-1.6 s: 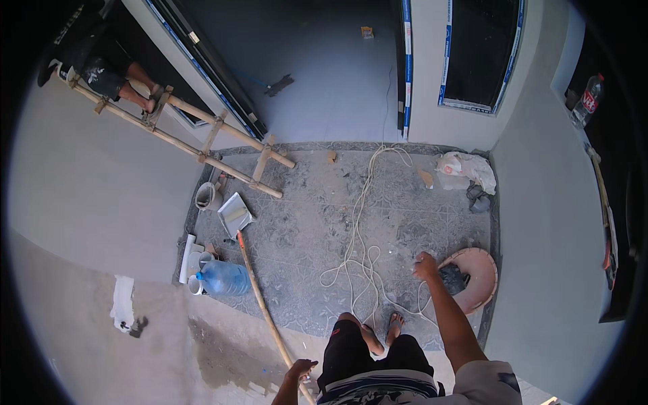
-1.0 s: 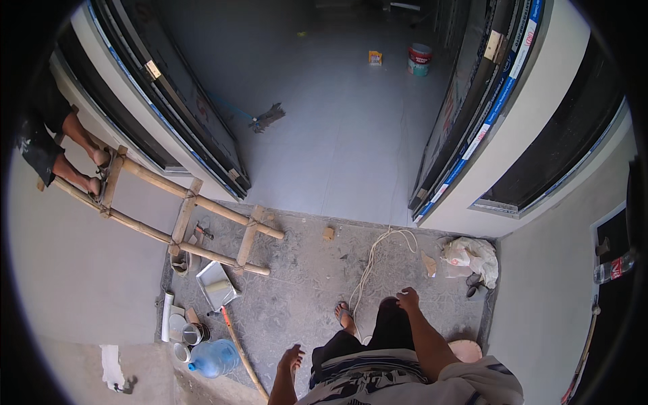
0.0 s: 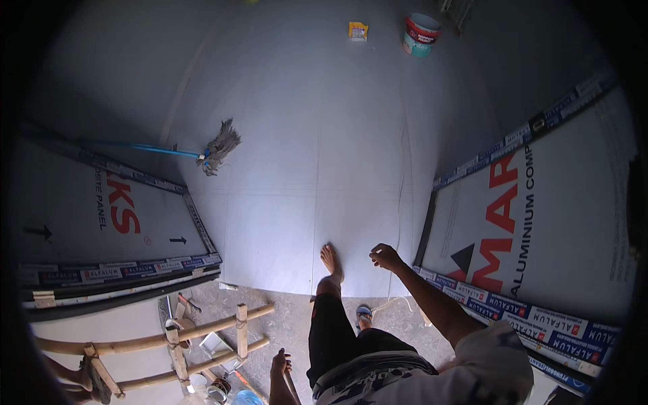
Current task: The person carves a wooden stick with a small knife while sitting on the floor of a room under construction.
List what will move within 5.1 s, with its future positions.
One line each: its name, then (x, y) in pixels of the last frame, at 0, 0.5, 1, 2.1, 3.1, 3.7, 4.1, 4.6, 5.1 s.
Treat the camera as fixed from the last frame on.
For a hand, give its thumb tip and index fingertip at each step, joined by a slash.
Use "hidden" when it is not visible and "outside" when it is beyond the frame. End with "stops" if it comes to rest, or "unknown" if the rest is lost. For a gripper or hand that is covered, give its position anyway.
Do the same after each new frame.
left hand: (282, 346)/(291, 354) (266, 89)/(266, 103) (264, 115)/(267, 125) outside outside outside outside outside outside
right hand: (368, 253)/(371, 252) (418, 212)/(422, 215) (332, 18)/(336, 20) outside outside outside outside outside outside

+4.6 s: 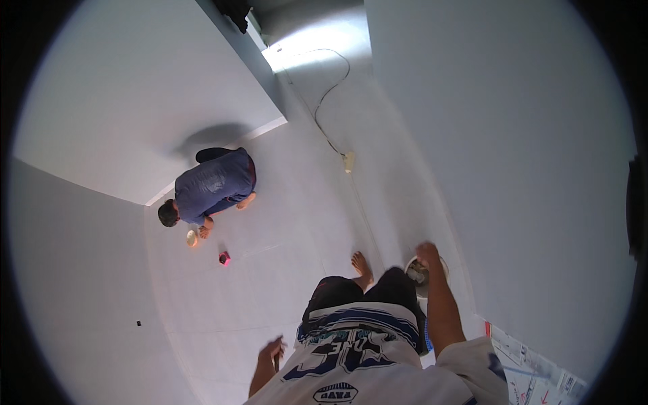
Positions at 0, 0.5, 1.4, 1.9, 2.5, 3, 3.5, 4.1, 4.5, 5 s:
left hand: (281, 334)/(287, 346) (262, 138)/(265, 149) (280, 37)/(280, 43) (289, 17)/(292, 23) outside (273, 4)/(278, 4) outside/(253, 1) outside outside outside
right hand: (415, 253)/(420, 253) (398, 186)/(402, 189) (356, 38)/(357, 40) (363, 10)/(365, 11) (340, 7)/(341, 9) outside outside outside outside outside

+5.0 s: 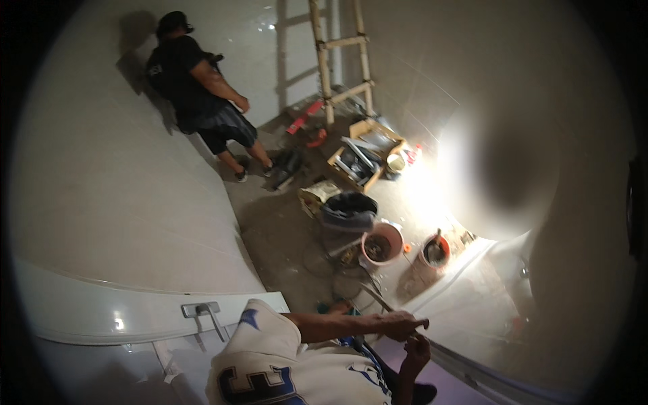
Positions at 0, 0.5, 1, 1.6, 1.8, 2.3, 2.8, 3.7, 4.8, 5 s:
wooden stick: (381, 301) (385, 292) (390, 294) (395, 254) (383, 241) (397, 265) (377, 276) (232, 205) (234, 162) (233, 158)
left hand: (411, 336)/(424, 325) (417, 329)/(427, 316) (422, 341)/(426, 330) (435, 279)/(432, 272) (425, 264)/(423, 260) (436, 292)/(435, 286) (420, 305)/(418, 299) (270, 192)/(268, 199) (275, 166)/(272, 172) (275, 163)/(270, 169)
right hand: (410, 340)/(414, 336) (414, 330)/(415, 331) (415, 341)/(415, 343) (436, 282)/(435, 288) (433, 288)/(433, 291) (437, 296)/(437, 297) (417, 310)/(416, 313) (318, 221)/(324, 207) (330, 236)/(334, 238) (324, 226)/(328, 228)

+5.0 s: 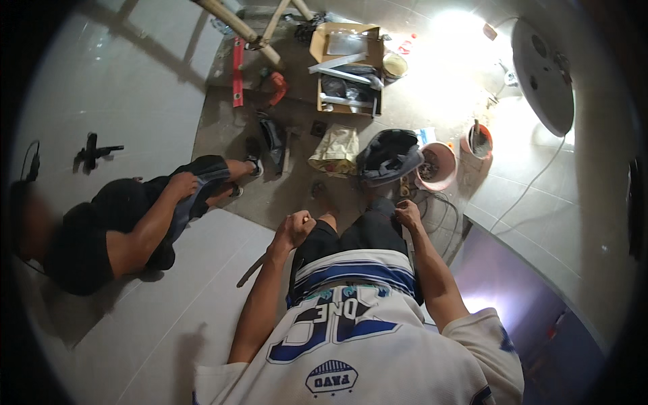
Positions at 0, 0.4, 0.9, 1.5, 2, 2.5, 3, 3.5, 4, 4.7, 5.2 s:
wooden stick: (258, 264) (256, 246) (263, 189) (270, 149) (279, 151) (266, 178) (262, 167) (264, 178) (262, 180) (263, 181) (270, 160)
left hand: (311, 218)/(307, 223) (293, 209)/(289, 213) (280, 157)/(277, 160) (271, 150)/(269, 154) (282, 150)/(278, 155) (274, 148)/(272, 153) (275, 142)/(272, 148) (276, 154)/(273, 159) (273, 152)/(269, 157) (278, 155)/(273, 159) (274, 158)/(271, 162)
right hand: (395, 210)/(397, 206) (347, 196)/(349, 190) (291, 146)/(284, 141) (296, 137)/(291, 136) (300, 145)/(295, 142) (300, 141)/(292, 136) (298, 148)/(288, 142) (296, 154)/(285, 147) (293, 152)/(286, 148) (292, 152)/(283, 148) (291, 153)/(279, 150)

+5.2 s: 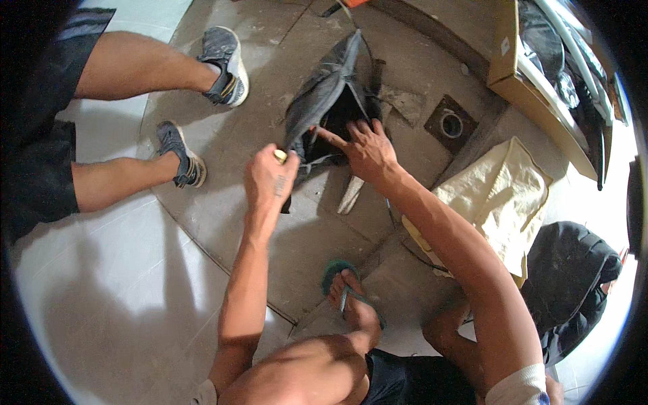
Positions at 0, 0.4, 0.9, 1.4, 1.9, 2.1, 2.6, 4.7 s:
wooden stick: (279, 156) (258, 138) (265, 128) (269, 126) (287, 115) (283, 120) (272, 123) (366, 274)
gray zippered tool pouch: (329, 103) (312, 105) (312, 103) (325, 108) (333, 87) (333, 87) (328, 101) (323, 111)
left hand: (293, 151)/(280, 161) (279, 129)/(265, 148) (283, 119)/(264, 138) (283, 113)/(271, 128) (304, 107)/(283, 123) (301, 111)/(280, 127) (292, 114)/(273, 129) (473, 289)/(453, 221)
right hand: (349, 149)/(316, 129) (334, 143)/(325, 124) (331, 133)/(326, 121) (351, 133)/(346, 123) (332, 100)/(333, 86) (326, 103)/(323, 95) (320, 107)/(317, 98) unknown

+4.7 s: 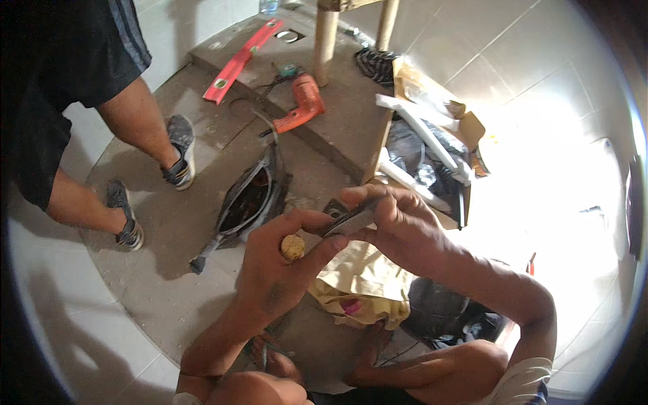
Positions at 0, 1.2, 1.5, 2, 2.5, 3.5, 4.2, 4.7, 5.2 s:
wooden stick: (293, 248) (317, 343) (327, 331) (334, 293) (323, 289) (325, 292) (324, 287) (318, 295) (335, 323)
small metal folding knife: (351, 217) (379, 302) (367, 266) (367, 278) (357, 277) (359, 278) (363, 273) (360, 272) (345, 257)
left hand: (338, 241)/(325, 224) (375, 304)/(369, 290) (378, 283)/(365, 261) (379, 293)/(360, 280) (374, 296)/(350, 284) (372, 295)/(352, 283) (382, 292)/(361, 278) (377, 290)/(359, 275) (359, 263)/(345, 255)
right hand: (385, 206)/(339, 199) (388, 298)/(381, 269) (394, 278)/(387, 255) (384, 287)/(394, 272) (380, 293)/(391, 277) (372, 296)/(392, 278) (390, 282)/(386, 270) (395, 272)/(391, 265) (393, 255)/(377, 251)

